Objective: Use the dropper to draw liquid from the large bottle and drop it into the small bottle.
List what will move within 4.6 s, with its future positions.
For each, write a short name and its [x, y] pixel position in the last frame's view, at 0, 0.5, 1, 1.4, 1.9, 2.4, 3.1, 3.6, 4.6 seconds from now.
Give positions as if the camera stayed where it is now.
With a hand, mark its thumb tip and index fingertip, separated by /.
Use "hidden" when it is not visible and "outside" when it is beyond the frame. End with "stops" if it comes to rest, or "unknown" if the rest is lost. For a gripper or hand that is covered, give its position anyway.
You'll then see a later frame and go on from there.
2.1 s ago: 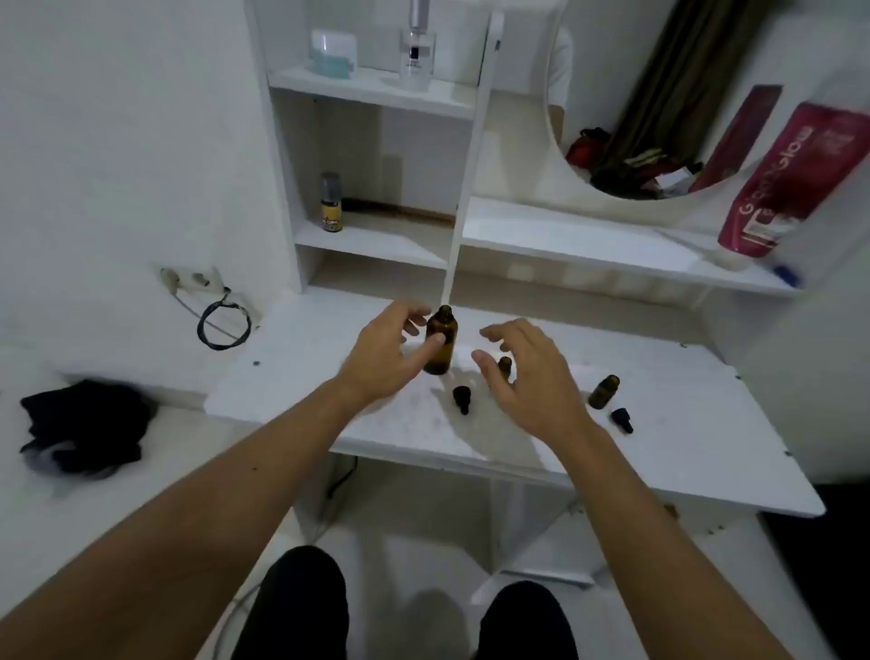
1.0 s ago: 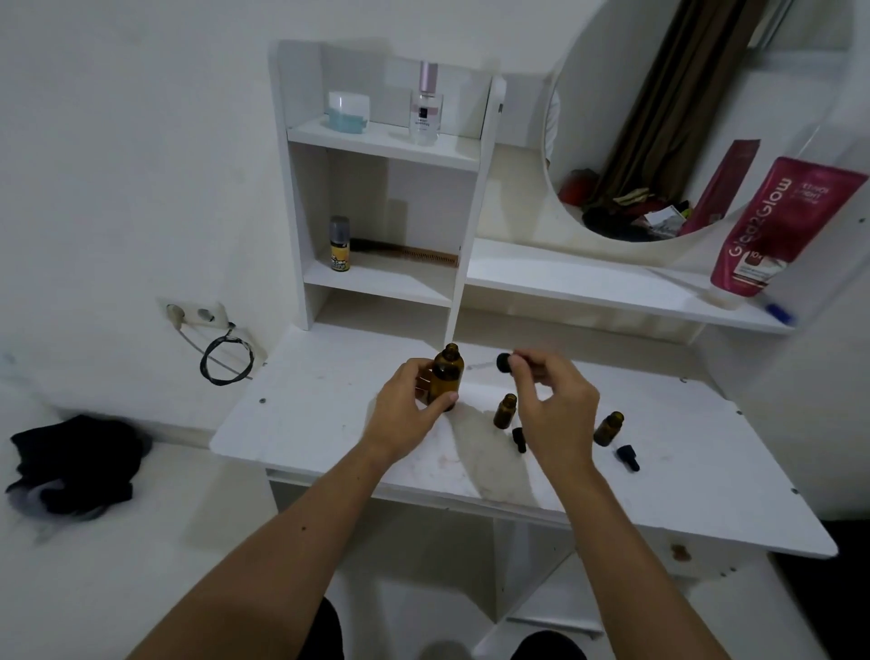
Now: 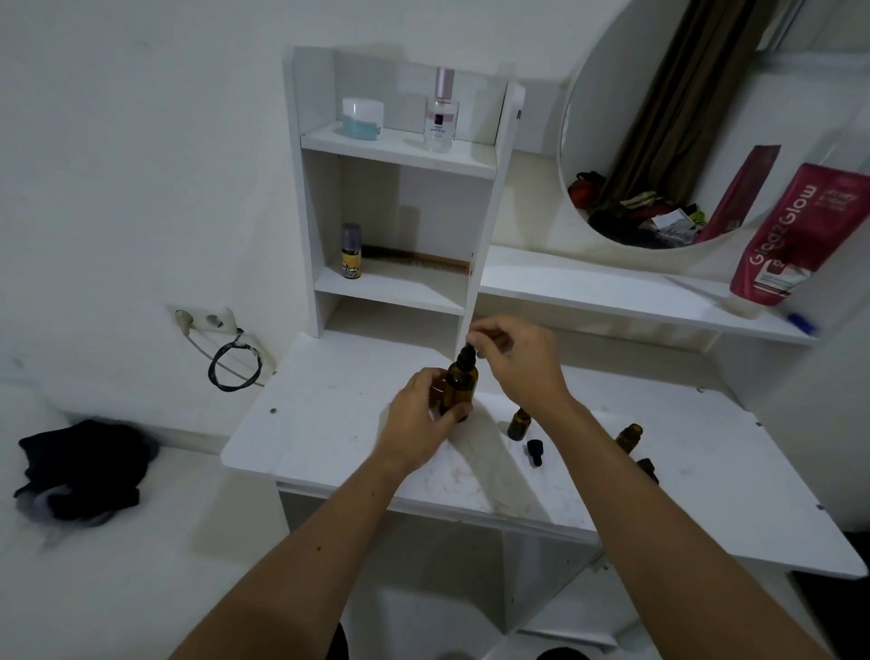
large glass dropper with black cap: [468, 355] [466, 358] [466, 358] [523, 307] [575, 370] [547, 389] [541, 391] [551, 339] [466, 355]
left hand: [468, 404]/[449, 379] [468, 403]/[449, 378] [467, 404]/[448, 379] [466, 414]/[434, 391] [533, 433]/[511, 398] [529, 427]/[522, 409] [526, 427]/[520, 410] [487, 426]/[472, 407] [467, 405]/[447, 377]
right hand: [474, 335]/[472, 328] [471, 343]/[468, 341] [474, 344]/[469, 340] [536, 294]/[533, 288] [587, 359]/[584, 352] [552, 376]/[550, 380] [546, 382]/[544, 388] [563, 326]/[560, 318] [470, 343]/[470, 342]

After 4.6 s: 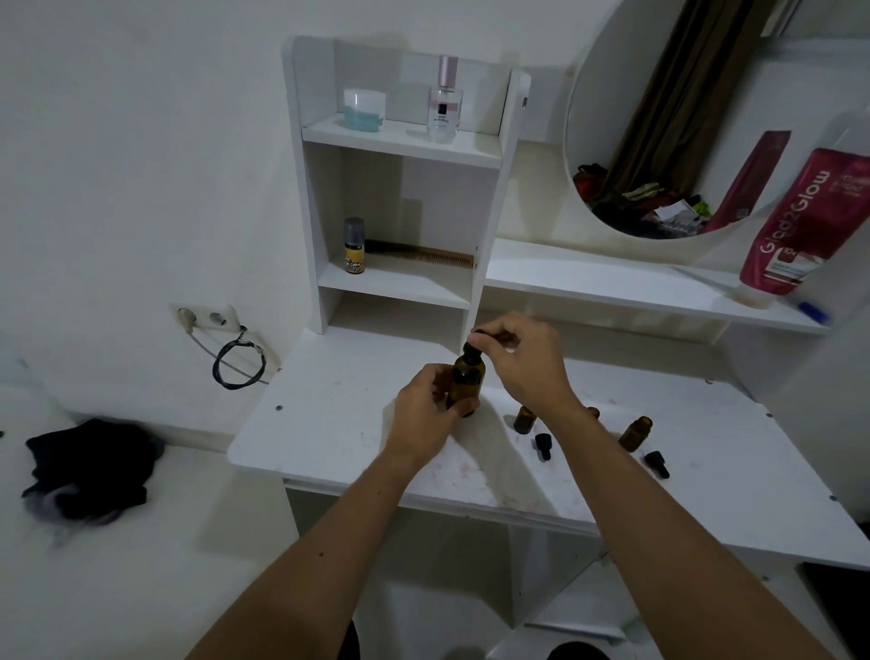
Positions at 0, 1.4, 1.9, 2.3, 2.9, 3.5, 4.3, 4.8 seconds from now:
large glass dropper with black cap: [473, 350] [573, 345] [563, 373] [544, 388] [541, 383] [528, 338] [477, 345] [472, 354]
left hand: [474, 400]/[453, 372] [521, 434]/[498, 407] [532, 423]/[523, 400] [528, 422]/[524, 406] [530, 420]/[524, 407] [484, 418]/[469, 396] [465, 401]/[453, 377] [464, 400]/[449, 375]
right hand: [477, 337]/[476, 337] [586, 335]/[581, 325] [572, 364]/[570, 357] [552, 377]/[548, 380] [547, 372]/[543, 369] [537, 326]/[535, 318] [480, 332]/[479, 325] [479, 341]/[479, 343]

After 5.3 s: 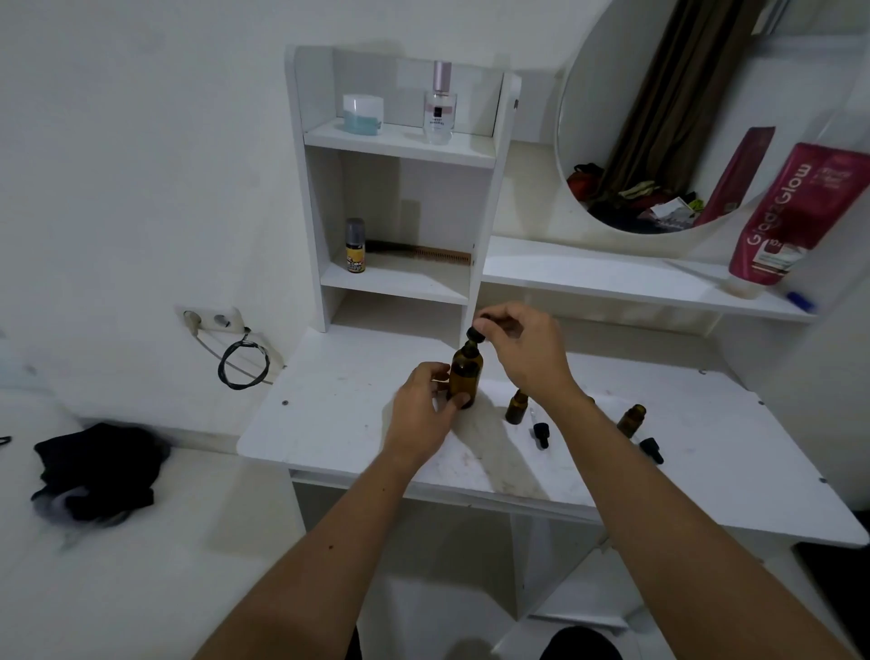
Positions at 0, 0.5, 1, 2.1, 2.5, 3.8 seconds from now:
large glass dropper with black cap: [476, 335] [544, 322] [548, 362] [529, 375] [535, 358] [471, 347]
left hand: [464, 396]/[449, 372] [497, 418]/[485, 402] [524, 413]/[511, 387] [520, 409]/[516, 395] [519, 414]/[504, 385] [467, 392]/[452, 369]
right hand: [482, 323]/[479, 318] [555, 310]/[555, 302] [556, 352]/[554, 349] [533, 364]/[532, 371] [542, 347]/[540, 343] [473, 338]/[472, 328]

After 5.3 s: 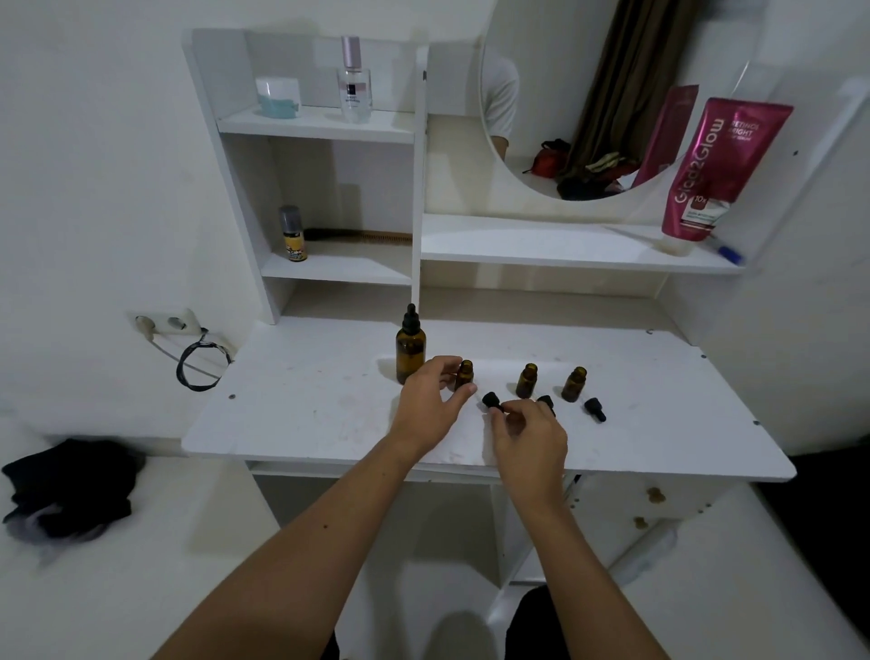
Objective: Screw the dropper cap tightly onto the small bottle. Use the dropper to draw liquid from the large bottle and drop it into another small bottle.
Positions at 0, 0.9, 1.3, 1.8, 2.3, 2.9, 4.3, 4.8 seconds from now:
small black dropper cap: [492, 401] [477, 350] [466, 362] stops
right hand: [497, 410]/[503, 407] [489, 351]/[483, 335] [475, 361]/[466, 347] [470, 362]/[467, 349] [471, 364]/[470, 348] [465, 367]/[470, 350] [465, 369]/[468, 354] [464, 352]/[473, 332]

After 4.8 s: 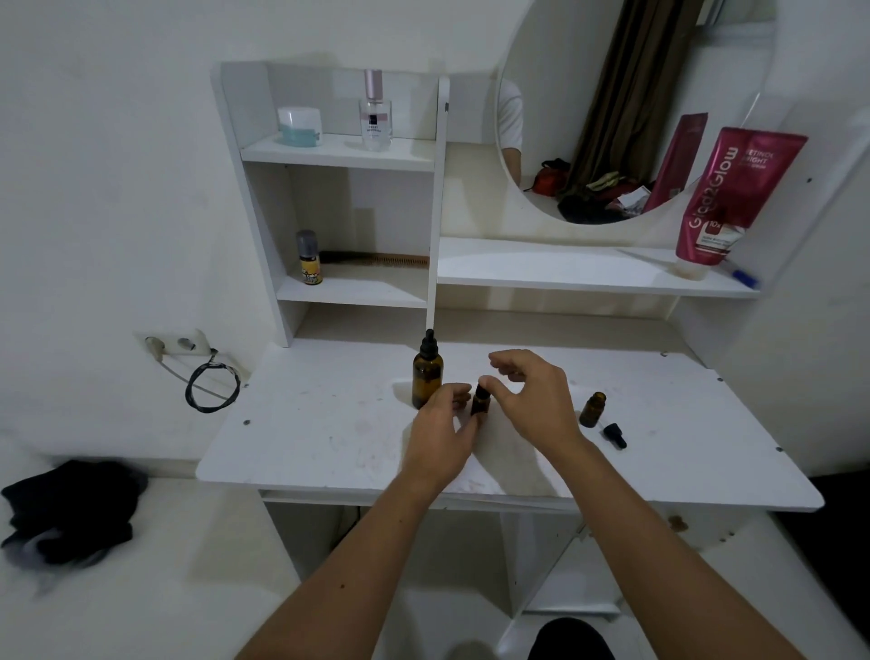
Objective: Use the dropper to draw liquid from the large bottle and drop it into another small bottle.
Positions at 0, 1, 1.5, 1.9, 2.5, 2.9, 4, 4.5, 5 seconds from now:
large glass dropper with black cap: [428, 344] [429, 344] [433, 325] [510, 294] [581, 344] [559, 372] [575, 342] [493, 303] [441, 305]
left hand: [482, 408]/[468, 386] [436, 389]/[418, 366] [437, 390]/[417, 368] [458, 404]/[431, 385] [550, 409]/[529, 381] [544, 407]/[542, 394] [536, 421]/[527, 393] [440, 412]/[422, 399] [428, 392]/[413, 370]
right hand: [483, 377]/[491, 356] [433, 331]/[434, 336] [440, 314]/[435, 311] [522, 281]/[518, 277] [591, 334]/[588, 328] [569, 364]/[563, 365] [585, 333]/[580, 330] [507, 293]/[501, 285] [451, 293]/[448, 287]

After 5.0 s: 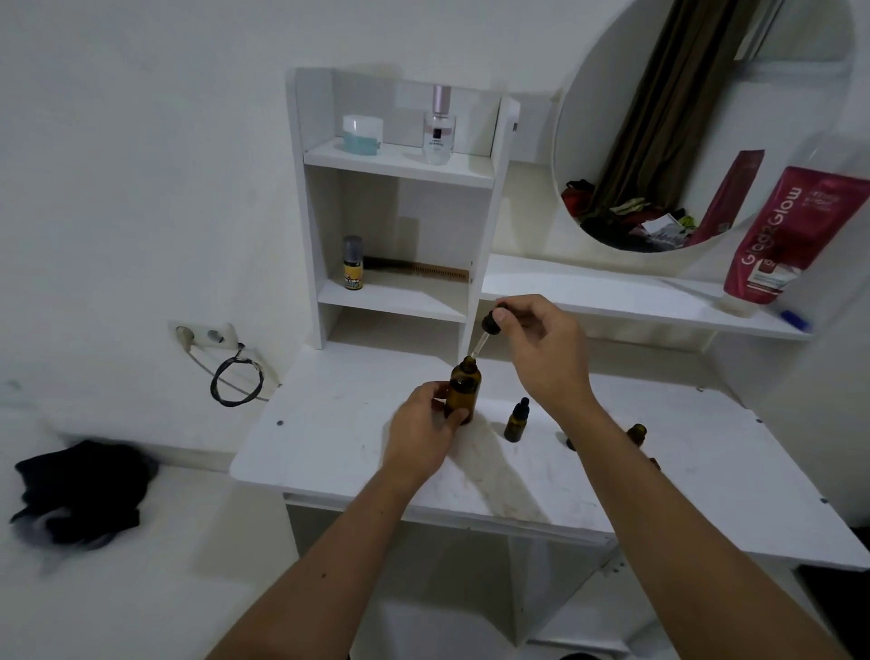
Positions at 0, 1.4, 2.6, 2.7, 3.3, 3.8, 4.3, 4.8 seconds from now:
large glass dropper with black cap: [491, 324] [562, 318] [620, 396] [610, 402] [606, 407] [616, 400] [586, 371] [527, 329]
left hand: [463, 409]/[448, 385] [457, 417]/[430, 391] [589, 442]/[572, 409] [588, 440]/[577, 415] [583, 438]/[578, 425] [586, 440]/[572, 414] [515, 433]/[513, 443] [478, 410]/[448, 398]
right hand: [503, 313]/[499, 306] [579, 309]/[576, 300] [633, 391]/[628, 385] [621, 395]/[616, 393] [618, 399]/[611, 400] [630, 395]/[622, 388] [601, 364]/[596, 354] [543, 321]/[539, 310]

